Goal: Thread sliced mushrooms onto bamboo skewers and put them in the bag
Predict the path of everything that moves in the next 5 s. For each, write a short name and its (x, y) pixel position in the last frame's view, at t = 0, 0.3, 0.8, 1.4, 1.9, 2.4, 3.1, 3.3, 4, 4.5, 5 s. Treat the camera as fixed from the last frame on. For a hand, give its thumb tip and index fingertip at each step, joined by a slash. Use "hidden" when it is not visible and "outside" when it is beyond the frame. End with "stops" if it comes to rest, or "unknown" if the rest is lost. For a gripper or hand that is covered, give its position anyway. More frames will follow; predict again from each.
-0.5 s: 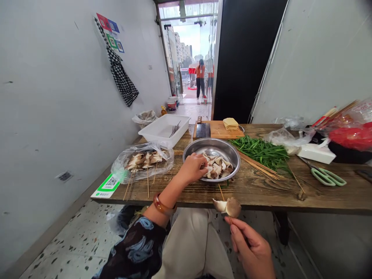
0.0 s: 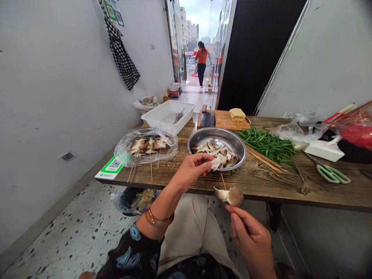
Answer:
bamboo skewer with mushrooms: (228, 196) (224, 199) (219, 199) (217, 199) (221, 198) (216, 199) (230, 196) (232, 197) (233, 197) (224, 201) (222, 200)
small white mushroom slice: (215, 164) (212, 170) (208, 175) (210, 180) (215, 189) (217, 191) (231, 191) (234, 191) (235, 191) (225, 194) (223, 194)
brown-capped mushroom slice: hidden hidden hidden hidden hidden hidden hidden hidden (214, 156) (216, 170) (216, 170)
left hand: (214, 164)/(214, 161) (211, 172)/(210, 168) (208, 176)/(206, 174) (210, 183)/(207, 182) (209, 181)/(214, 184) (221, 188)/(217, 194) (211, 158)/(212, 156) (213, 157)/(215, 155) (219, 160)/(215, 153) (219, 167)/(221, 165) (216, 177)/(219, 173)
right hand: (230, 216)/(224, 208) (228, 218)/(221, 212) (222, 218)/(217, 211) (221, 217)/(216, 210) (223, 213)/(216, 210) (220, 214)/(216, 212) (233, 210)/(229, 211) (235, 210)/(231, 213) (237, 211)/(232, 213) (229, 216)/(225, 219) (225, 214)/(222, 220)

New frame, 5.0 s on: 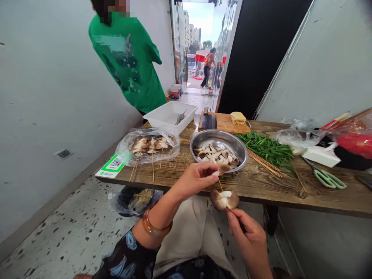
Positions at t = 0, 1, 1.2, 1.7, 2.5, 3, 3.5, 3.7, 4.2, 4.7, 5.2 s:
bamboo skewer with mushrooms: (225, 201) (222, 204) (222, 204) (223, 202) (227, 202) (236, 198) (237, 197) (237, 197) (236, 196) (234, 194) (230, 197)
small white mushroom slice: (226, 195) (223, 197) (223, 198) (224, 195) (228, 198) (236, 195) (238, 193) (238, 193) (237, 192) (234, 190) (230, 195)
brown-capped mushroom slice: (221, 170) (217, 175) (217, 175) (224, 186) (231, 190) (239, 187) (240, 186) (240, 186) (240, 185) (237, 181) (232, 186)
long thin mushroom slice: hidden hidden hidden hidden hidden hidden hidden hidden (215, 157) (225, 158) (224, 173)
left hand: (222, 178)/(223, 173) (213, 179)/(211, 176) (213, 180)/(212, 178) (215, 188)/(218, 189) (228, 193)/(226, 194) (219, 168)/(222, 168) (213, 161)/(220, 163) (212, 161)/(219, 163) (219, 156)/(221, 156) (225, 158)/(223, 157) (222, 174)/(223, 174)
right hand: (229, 214)/(224, 220) (226, 219)/(222, 223) (226, 219)/(222, 223) (227, 216)/(223, 222) (229, 217)/(227, 227) (237, 211)/(235, 219) (240, 211)/(235, 217) (241, 211)/(235, 216) (240, 210)/(234, 214) (237, 208)/(231, 213) (232, 213)/(230, 223)

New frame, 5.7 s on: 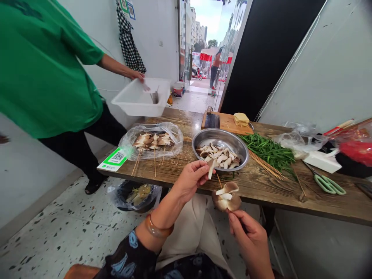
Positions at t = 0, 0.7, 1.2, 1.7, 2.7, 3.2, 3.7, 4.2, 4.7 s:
bamboo skewer with mushrooms: (226, 199) (225, 200) (228, 200) (227, 202) (226, 201) (237, 196) (240, 195) (240, 196) (231, 199)
small white mushroom slice: (226, 197) (225, 198) (228, 199) (229, 200) (225, 198) (237, 193) (241, 193) (241, 195) (232, 198)
brown-capped mushroom slice: (228, 188) (228, 190) (230, 190) (231, 192) (231, 190) (242, 186) (245, 187) (246, 189) (236, 190)
long thin mushroom slice: (212, 168) (213, 171) (219, 174) (220, 177) (223, 186) (229, 181) (233, 182) (233, 183) (222, 186)
fan-shaped mushroom slice: hidden hidden hidden hidden hidden hidden hidden (226, 149) (227, 168)
left hand: (213, 168)/(210, 169) (216, 173)/(212, 166) (219, 174)/(218, 174) (221, 177)/(220, 177) (229, 185)/(226, 190) (222, 159)/(223, 160) (221, 161)/(222, 156) (229, 154)/(228, 152) (226, 168)/(223, 169)
right hand: (229, 216)/(226, 223) (229, 218)/(225, 224) (232, 218)/(228, 221) (232, 220)/(227, 223) (229, 215)/(226, 226) (239, 210)/(234, 217) (244, 211)/(238, 218) (244, 213)/(239, 220) (234, 217)/(232, 224)

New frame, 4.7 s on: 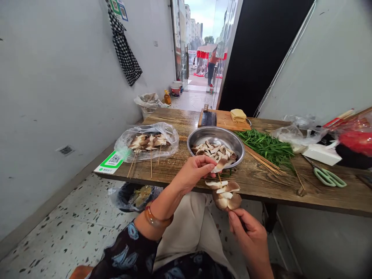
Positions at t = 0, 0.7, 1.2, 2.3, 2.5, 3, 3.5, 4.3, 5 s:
bamboo skewer with mushrooms: (226, 197) (220, 196) (220, 194) (222, 192) (224, 191) (232, 186) (232, 184) (232, 186) (218, 191)
fan-shaped mushroom slice: (220, 166) (213, 170) (217, 178) (223, 177) (226, 178) (233, 173) (234, 173) (233, 174) (219, 177)
narrow pale mushroom slice: hidden hidden hidden hidden hidden hidden hidden (217, 150) (202, 160)
left hand: (218, 166)/(216, 167) (211, 172)/(207, 167) (215, 182)/(213, 172) (224, 177)/(221, 184) (225, 178)/(223, 184) (217, 158)/(218, 161) (213, 151)/(212, 152) (223, 156)/(220, 141) (204, 161)/(202, 158)
right hand: (229, 214)/(227, 222) (224, 215)/(222, 223) (222, 210)/(221, 221) (224, 210)/(219, 205) (225, 210)/(220, 206) (234, 206)/(229, 200) (236, 204)/(229, 200) (236, 206)/(229, 202) (224, 215)/(219, 211)

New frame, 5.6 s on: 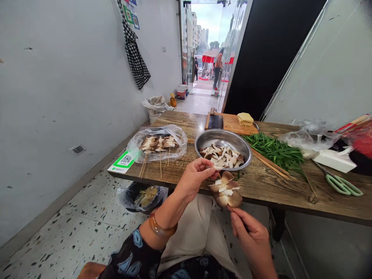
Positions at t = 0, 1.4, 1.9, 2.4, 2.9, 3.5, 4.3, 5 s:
bamboo skewer with mushrooms: (226, 192) (226, 194) (224, 192) (224, 195) (226, 196) (222, 192) (253, 183) (261, 167)
narrow pale mushroom slice: (216, 169) (220, 179) (222, 178) (222, 181) (223, 182) (222, 179) (248, 170) (258, 157)
left hand: (217, 169)/(213, 167) (224, 182)/(220, 181) (223, 175)/(225, 179) (222, 178)/(222, 184) (223, 177)/(225, 183) (222, 181)/(222, 181) (213, 150)/(214, 152) (223, 155)/(221, 157)
right hand: (231, 215)/(225, 210) (232, 214)/(225, 212) (228, 213)/(223, 212) (229, 213)/(225, 219) (229, 209)/(230, 222) (224, 204)/(222, 213) (255, 198)/(252, 201) (262, 180)/(259, 184)

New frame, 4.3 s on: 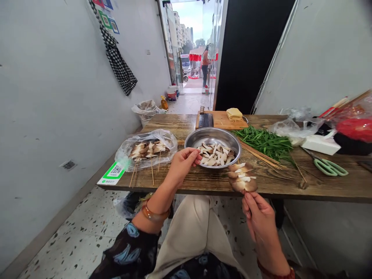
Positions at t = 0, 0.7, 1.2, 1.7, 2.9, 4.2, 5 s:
bamboo skewer with mushrooms: (242, 179) (250, 162) (248, 163) (230, 175) (224, 187) (223, 186) (218, 191)
narrow pale mushroom slice: (237, 167) (246, 152) (243, 152) (222, 165) (216, 176) hidden hidden
white-stemmed mushroom slice: hidden hidden (212, 147) (215, 148) (212, 162) (217, 170) (215, 177)
left hand: (200, 152)/(202, 153) (213, 154)/(212, 156) (212, 149)/(212, 152) (216, 148)/(216, 148) (211, 164)/(211, 163) (213, 163)/(220, 168) (218, 173)/(217, 182)
right hand: (246, 194)/(243, 197) (251, 175)/(250, 179) (250, 175)/(248, 179) (235, 190)/(233, 196) (229, 205)/(227, 210) (229, 201)/(229, 211) (222, 203)/(223, 212)

